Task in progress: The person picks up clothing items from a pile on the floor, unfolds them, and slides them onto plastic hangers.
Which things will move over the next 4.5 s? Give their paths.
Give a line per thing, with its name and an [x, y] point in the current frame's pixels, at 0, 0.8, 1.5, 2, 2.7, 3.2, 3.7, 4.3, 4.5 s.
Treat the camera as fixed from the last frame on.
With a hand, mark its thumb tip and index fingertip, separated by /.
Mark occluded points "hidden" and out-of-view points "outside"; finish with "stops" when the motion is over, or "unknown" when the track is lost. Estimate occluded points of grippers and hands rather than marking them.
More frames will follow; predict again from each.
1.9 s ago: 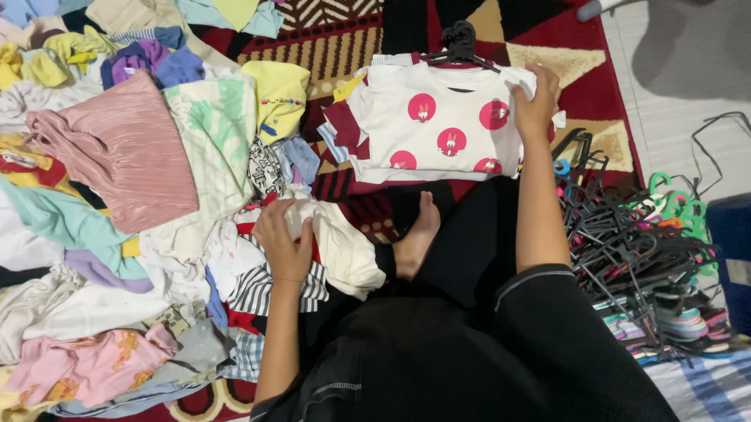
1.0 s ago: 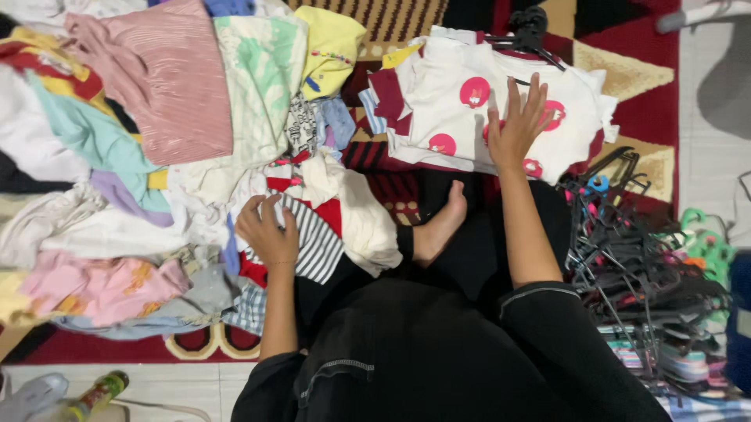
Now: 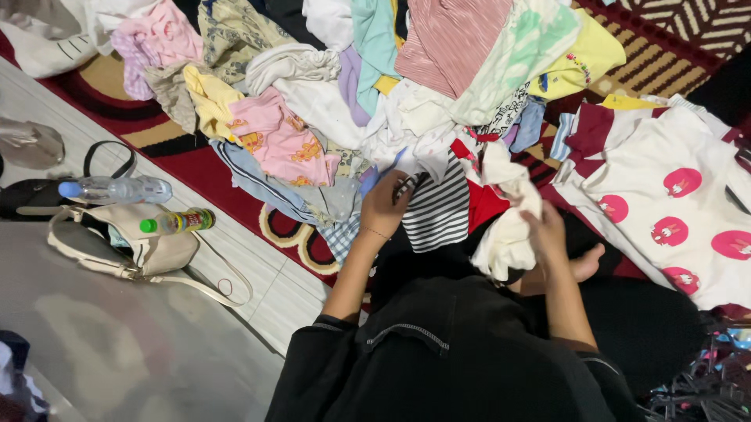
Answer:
cream T-shirt: [512, 217] [426, 202] [459, 205] [550, 229] [487, 204] [487, 248] [515, 144] [524, 202] [525, 206]
left hand: [411, 192]/[410, 182] [375, 176]/[373, 170] [421, 178]/[417, 173] [541, 237]/[555, 219] [420, 142]/[435, 133] [386, 212]/[396, 214] unknown
right hand: [521, 212]/[528, 199] [473, 238]/[464, 234] [524, 191]/[522, 194] [638, 271]/[657, 219] [594, 215]/[594, 209] [600, 295]/[582, 279] [569, 203]/[570, 184] [551, 218]/[563, 206] [563, 239]/[576, 228]

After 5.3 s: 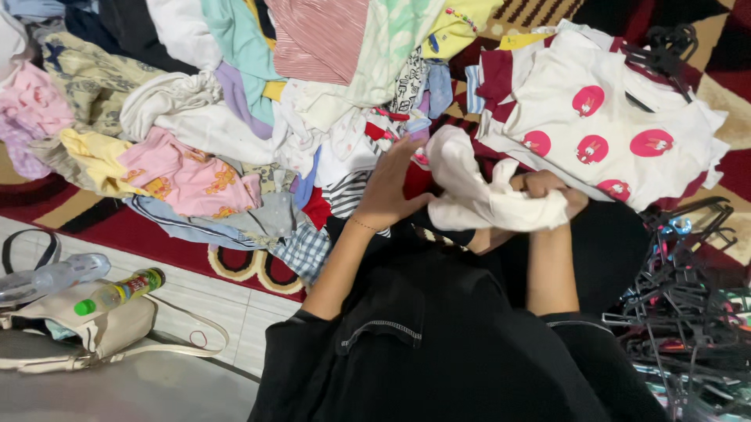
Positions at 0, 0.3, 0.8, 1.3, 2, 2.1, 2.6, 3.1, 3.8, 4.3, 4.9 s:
cream T-shirt: [487, 193] [514, 218] [479, 200] [491, 202] [408, 176] [357, 149] [327, 109] [328, 110] [340, 149] [337, 144] [344, 141]
left hand: [433, 198]/[428, 140] [454, 201]/[465, 174] [417, 192]/[424, 167] [449, 211]/[453, 202] [271, 169]/[275, 176] [202, 114]/[204, 96] [289, 209]/[267, 210] [310, 204]/[289, 207] [301, 240]/[295, 238] [312, 172]/[300, 163] [315, 65]/[314, 69]
right hand: [556, 202]/[542, 206] [605, 215]/[575, 218] [511, 217]/[516, 204] [517, 231]/[518, 219] [529, 91]/[525, 80] [461, 28]/outside [435, 151]/[430, 153] [424, 152]/[429, 147] [492, 159]/[496, 153] [460, 191]/[461, 190] [461, 193]/[458, 194]

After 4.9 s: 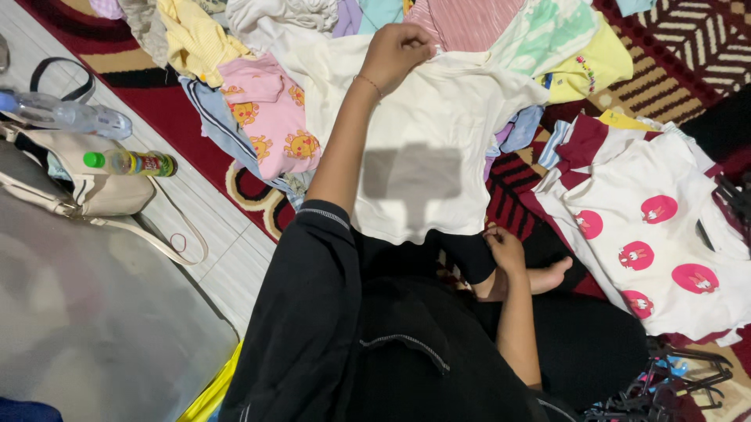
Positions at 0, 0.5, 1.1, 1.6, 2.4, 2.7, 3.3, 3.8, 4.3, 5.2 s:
cream T-shirt: [420, 135] [414, 131] [402, 134] [402, 134] [402, 134] [402, 134] [402, 134] [409, 134] [417, 138] [420, 141]
left hand: [434, 51]/[431, 54] [422, 59]/[439, 62] [447, 120]/[438, 76] [443, 121]/[444, 82] [442, 121]/[444, 82] [443, 121]/[444, 82] [441, 121]/[443, 82] [407, 75]/[416, 55] [406, 80]/[411, 78] [404, 70]/[393, 70]
right hand: [488, 237]/[484, 235] [491, 236]/[485, 236] [492, 233]/[484, 236] [492, 233]/[484, 234] [492, 231]/[484, 234] [491, 232]/[484, 234] [490, 231]/[483, 234] [490, 231]/[483, 235] [489, 232]/[483, 237] [505, 155]/[501, 154]

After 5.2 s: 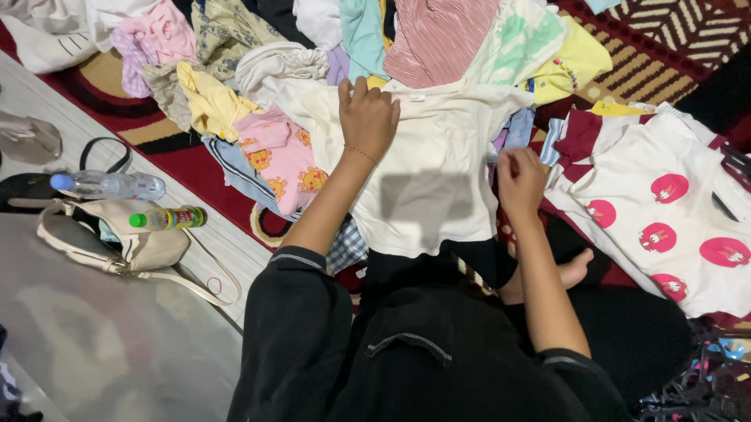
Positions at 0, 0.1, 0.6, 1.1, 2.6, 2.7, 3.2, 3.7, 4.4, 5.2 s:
cream T-shirt: [420, 162] [423, 167] [425, 171] [455, 177] [542, 214] [540, 213] [549, 221] [553, 223] [543, 218] [542, 210]
black plastic hanger: hidden hidden hidden hidden hidden hidden hidden hidden outside [596, 273]
left hand: [394, 102]/[385, 103] [390, 111]/[389, 94] [383, 142]/[391, 99] [411, 129]/[427, 116] [504, 202]/[526, 204] [501, 205]/[523, 204] [508, 220]/[534, 208] [518, 222]/[542, 213] [502, 212]/[525, 199] [493, 211]/[514, 198]
right hand: [503, 162]/[498, 162] [463, 134]/[460, 127] [473, 129]/[487, 100] [542, 198]/[549, 199] [557, 243]/[575, 231] [556, 248]/[593, 225] [648, 313]/[659, 302] [681, 403]/[692, 413] outside [625, 297]/[618, 292]

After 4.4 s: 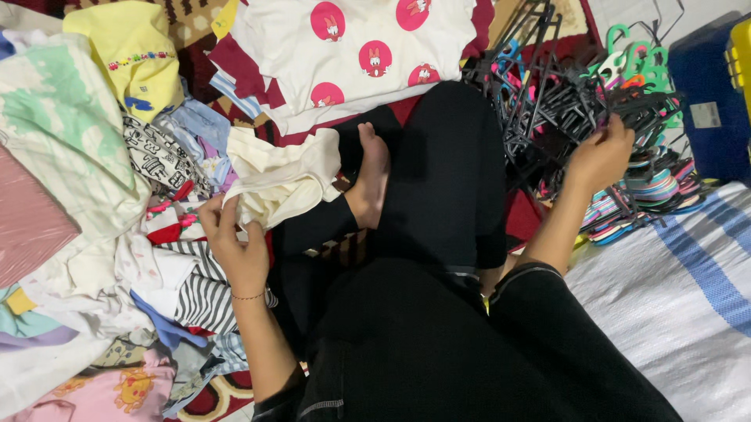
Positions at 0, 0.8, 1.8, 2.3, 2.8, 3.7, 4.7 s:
cream T-shirt: [282, 176] [263, 181] [247, 195] [253, 191] [315, 202] [291, 182] [265, 176]
black plastic hanger: [601, 111] [339, 177] [323, 182] [308, 166] [263, 227] [264, 191] [289, 86]
left hand: [246, 224]/[240, 196] [238, 234]/[231, 210] [271, 223]/[271, 217] [227, 239]/[225, 231] [176, 280]/[196, 268] [178, 260]/[197, 246] [125, 218]/[125, 220]
right hand: [608, 133]/[620, 114] [372, 166]/[367, 168] [325, 182]/[320, 180] [308, 218]/[300, 191] [373, 226]/[371, 192] [364, 196]/[372, 161] [389, 93]/[391, 95]

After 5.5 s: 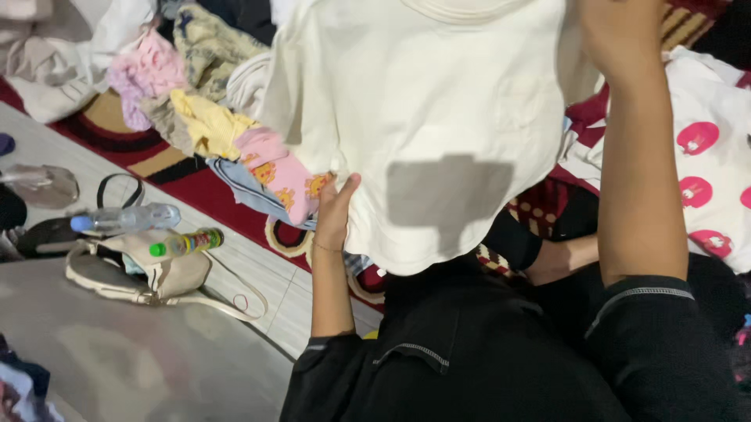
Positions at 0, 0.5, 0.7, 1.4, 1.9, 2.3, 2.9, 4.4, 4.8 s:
cream T-shirt: [440, 117] [420, 119] [427, 122] [437, 136] [431, 132] [434, 134] [428, 132] [424, 129] [424, 143]
black plastic hanger: hidden hidden hidden hidden hidden [438, 26] [442, 34] hidden [431, 45]
left hand: [354, 178]/[353, 174] [374, 204]/[373, 192] [365, 208]/[367, 199] [329, 217]/[342, 224] [341, 219]/[351, 223] [346, 228]/[356, 230] [355, 196]/[360, 193] [353, 201]/[352, 191] [353, 217]/[346, 220]
right hand: [608, 33]/[612, 20] [514, 153]/[521, 147] [528, 161]/[525, 158] [584, 174]/[587, 193] [402, 151]/[393, 146] [352, 147]/[334, 118] [541, 133]/[532, 132] [526, 170]/[522, 163] [528, 183]/[534, 178]

